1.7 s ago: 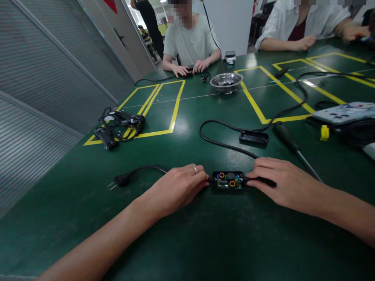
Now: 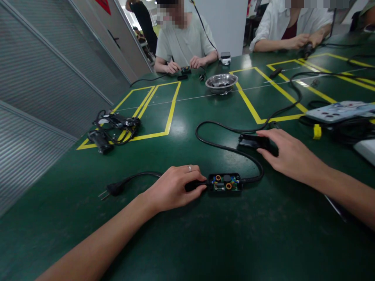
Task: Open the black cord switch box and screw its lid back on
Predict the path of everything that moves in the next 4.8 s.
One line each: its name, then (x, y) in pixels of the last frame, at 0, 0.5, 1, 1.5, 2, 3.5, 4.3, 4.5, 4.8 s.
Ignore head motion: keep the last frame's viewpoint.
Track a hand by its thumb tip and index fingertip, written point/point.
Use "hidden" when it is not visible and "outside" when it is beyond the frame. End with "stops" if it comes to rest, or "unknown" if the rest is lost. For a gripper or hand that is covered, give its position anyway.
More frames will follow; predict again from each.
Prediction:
black switch box base: (225, 191) (225, 191) (224, 191) (224, 191) (222, 192) (227, 188) (229, 188) (233, 190) (235, 188)
black switch box lid: (256, 143) (268, 134) (248, 169) (243, 169) (226, 177) (228, 178) stops
circuit board with black power cord: (225, 183) (225, 184) (224, 184) (224, 183) (216, 183) hidden hidden hidden hidden
long screwdriver with dark green handle: (291, 150) (291, 150) (291, 150) (291, 150) (291, 150) (290, 145) (284, 129) (295, 127) (309, 131)
small black screw: (233, 140) (233, 140) (233, 140) (233, 140) (233, 140) (233, 140) (229, 138) (228, 143) (235, 160)
left hand: (204, 187)/(208, 183) (204, 187)/(208, 183) (204, 188)/(208, 184) (204, 187)/(208, 183) (203, 188)/(207, 185) (215, 193)/(236, 181) (218, 193)/(236, 180) (219, 198)/(238, 187) (224, 198)/(240, 188)
right hand: (260, 150)/(257, 133) (272, 146)/(285, 110) (252, 184)/(243, 151) (247, 186)/(239, 150) (241, 192)/(226, 172) (284, 126)/(280, 136) (286, 125)/(285, 122) (299, 119)/(298, 120) (315, 118)/(316, 123)

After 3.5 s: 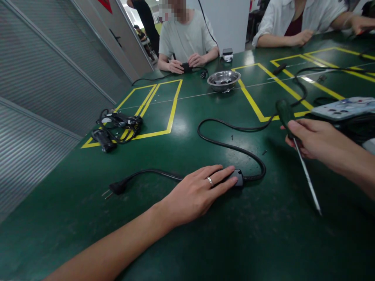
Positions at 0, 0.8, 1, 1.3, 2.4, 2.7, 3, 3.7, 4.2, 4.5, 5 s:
black switch box base: (230, 187) (232, 187) (236, 188) (239, 187) (239, 186) (237, 183) stops
long screwdriver with dark green handle: (295, 143) (290, 126) (303, 124) (318, 128) (312, 132) (311, 133) (310, 133) (316, 130) (315, 131) (318, 132) (319, 132)
small black screw: (232, 138) (232, 136) (232, 141) (238, 159) (241, 170) stops
left hand: (218, 191)/(239, 180) (220, 192)/(239, 179) (222, 196)/(241, 186) (227, 197)/(244, 187) (227, 195)/(244, 185) (226, 193)/(243, 186) (228, 196)/(243, 186) (226, 195)/(242, 185) (224, 189)/(243, 180) stops
right hand: (289, 123)/(285, 134) (292, 122)/(291, 119) (307, 115)/(305, 117) (323, 114)/(325, 119) (315, 117)/(314, 124) (314, 118)/(312, 125) (314, 117)/(311, 126) (319, 116)/(321, 124) (317, 110)/(315, 128) (344, 112)/(323, 112) (331, 108)/(322, 114)

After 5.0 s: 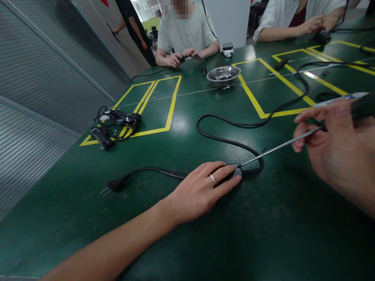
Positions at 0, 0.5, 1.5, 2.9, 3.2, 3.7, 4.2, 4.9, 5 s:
black switch box base: (234, 180) (235, 180) (232, 174) (228, 173) (236, 174) stops
black switch box lid: (231, 171) (231, 171) (228, 165) (227, 163) (236, 165) stops
long screwdriver with dark green handle: (321, 128) (322, 129) (314, 121) (354, 108) (307, 128) (300, 131) (299, 131) (294, 132) (292, 132)
small black screw: (264, 149) (264, 149) (264, 149) (252, 150) (223, 164) (222, 166) (222, 169) (224, 163) (225, 164)
left hand: (224, 189)/(241, 178) (223, 188)/(241, 178) (217, 178)/(238, 171) (216, 177)/(218, 158) (222, 178)/(226, 160) (222, 179)/(227, 160) (222, 178)/(227, 160) (219, 178)/(225, 164) (219, 177)/(225, 166)
right hand: (335, 103)/(325, 109) (333, 103)/(324, 114) (323, 108)/(326, 104) outside (342, 106)/(320, 109) (330, 111)/(314, 114) (326, 111)/(306, 116) (318, 113)/(303, 117) (317, 113)/(303, 117)

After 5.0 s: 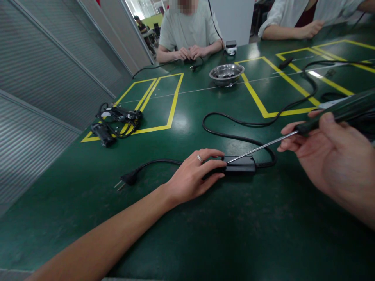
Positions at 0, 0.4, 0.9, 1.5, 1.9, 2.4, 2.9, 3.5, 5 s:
long screwdriver with dark green handle: (298, 131) (301, 131) (309, 128) (304, 132) (308, 139) (303, 135) (302, 132) (307, 137) (303, 136)
right hand: (324, 112)/(309, 116) (329, 112)/(313, 116) (338, 111)/(322, 111) (332, 119)/(319, 110) (316, 122)/(320, 124) (320, 123)/(317, 124) (318, 127)/(315, 113) (311, 127)/(314, 128) (304, 126)/(303, 128)

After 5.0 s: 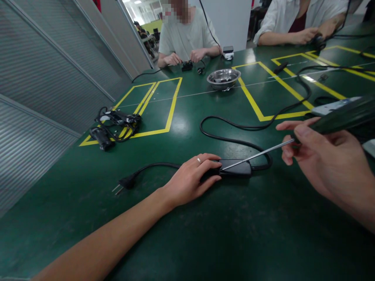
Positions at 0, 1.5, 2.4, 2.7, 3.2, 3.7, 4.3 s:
black switch box base: (235, 176) (235, 175) (235, 175) (239, 179) (168, 172) (127, 167) (129, 165)
black switch box lid: (235, 167) (234, 167) (233, 167) (238, 168) (169, 162) (128, 160) (128, 147)
long screwdriver with dark green handle: (295, 140) (293, 141) (303, 139) (284, 152) (295, 163) (298, 159) (323, 190)
left hand: (218, 179)/(222, 167) (218, 179)/(222, 167) (218, 179)/(222, 165) (245, 189)/(245, 161) (173, 176)/(179, 154) (135, 168)/(137, 152) (141, 153)/(138, 141)
right hand: (295, 130)/(294, 132) (292, 142)/(286, 138) (290, 119)/(277, 130) (270, 142)/(278, 147) (278, 150)/(286, 150) (282, 146)/(291, 149) (264, 142)/(268, 130)

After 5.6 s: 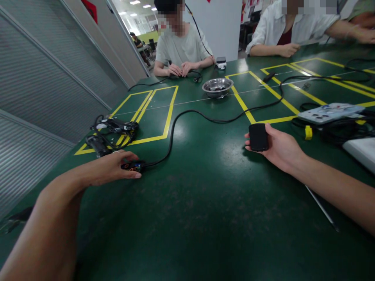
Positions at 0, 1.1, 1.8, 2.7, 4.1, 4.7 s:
black switch box base: (134, 170) (131, 168) (125, 169) (221, 184) (221, 191) (221, 192)
black switch box lid: (258, 137) (241, 138) (246, 141) stops
circuit board with black power cord: (134, 166) (125, 149) (127, 139) (177, 159) (221, 185) (221, 185)
left hand: (145, 151)/(144, 154) (137, 151)/(133, 146) (136, 141)/(127, 136) (186, 164)/(177, 156) (214, 197)/(221, 177) (213, 197)/(220, 176)
right hand: (266, 124)/(252, 128) (241, 142)/(237, 134) (132, 176)/(125, 170) (235, 196)/(218, 187) (240, 183)/(236, 181) (241, 185)/(239, 186)

